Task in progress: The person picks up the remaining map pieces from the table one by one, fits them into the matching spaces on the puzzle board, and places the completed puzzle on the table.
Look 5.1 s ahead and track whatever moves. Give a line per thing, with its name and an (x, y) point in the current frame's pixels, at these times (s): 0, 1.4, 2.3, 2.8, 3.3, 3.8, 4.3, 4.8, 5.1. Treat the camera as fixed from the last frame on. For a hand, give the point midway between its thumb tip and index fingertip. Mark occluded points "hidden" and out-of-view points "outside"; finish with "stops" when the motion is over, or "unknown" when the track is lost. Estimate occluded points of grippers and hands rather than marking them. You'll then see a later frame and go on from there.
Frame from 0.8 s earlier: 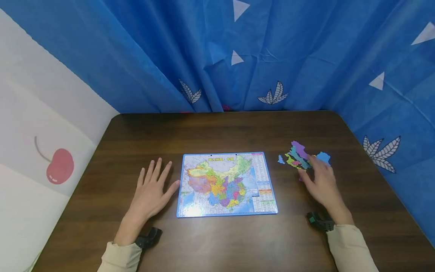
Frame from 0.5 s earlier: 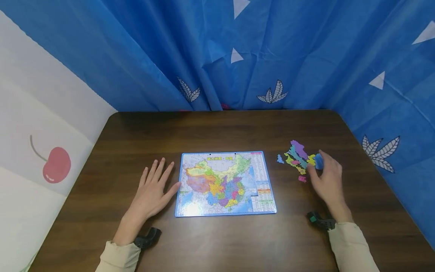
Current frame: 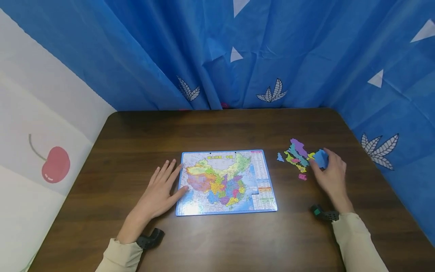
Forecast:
right hand: (322, 155) (301, 157) (297, 157) (293, 152) (291, 151) (294, 153) (295, 155) (293, 155) (289, 157)

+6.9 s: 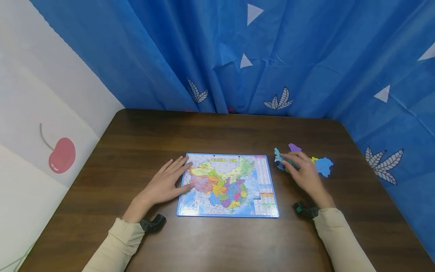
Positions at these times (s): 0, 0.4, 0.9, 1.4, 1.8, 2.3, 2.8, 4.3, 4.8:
long teal map piece: (285, 159) (276, 158) (271, 160) (268, 159) (263, 158) (257, 161) (245, 161) (237, 169) (236, 168)
right hand: (283, 160) (274, 160) (269, 162) (267, 160) (261, 160) (256, 163) (243, 162) (237, 170) (236, 170)

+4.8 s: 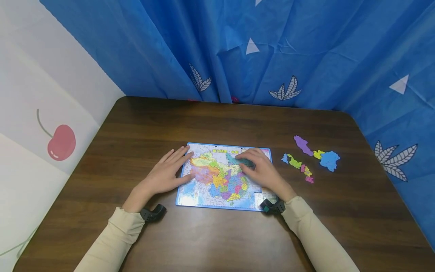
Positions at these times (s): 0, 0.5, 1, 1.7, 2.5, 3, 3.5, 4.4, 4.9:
long teal map piece: (238, 161) (237, 161) (235, 162) (233, 165) (235, 165) (234, 165) (231, 166) stops
right hand: (237, 163) (236, 162) (236, 163) (234, 166) (233, 163) (230, 164) (228, 168) stops

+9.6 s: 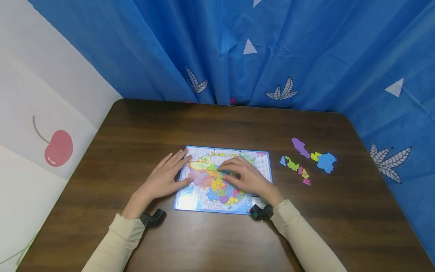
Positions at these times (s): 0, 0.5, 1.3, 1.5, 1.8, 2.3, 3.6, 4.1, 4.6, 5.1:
right hand: (219, 176) (219, 176) (219, 176) (219, 176) (219, 176) (219, 176) (223, 175) (226, 175) (230, 173) (234, 170)

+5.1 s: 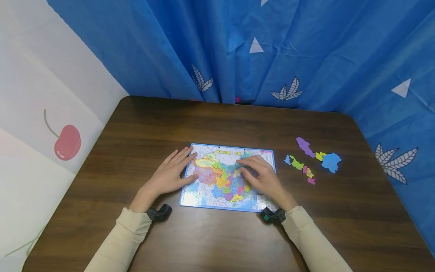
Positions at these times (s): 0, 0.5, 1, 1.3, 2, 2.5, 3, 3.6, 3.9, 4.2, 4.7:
right hand: (239, 168) (246, 166) (252, 165) (255, 165) (262, 163) (266, 161) (275, 158) (282, 155) (289, 153) (294, 151) (301, 150)

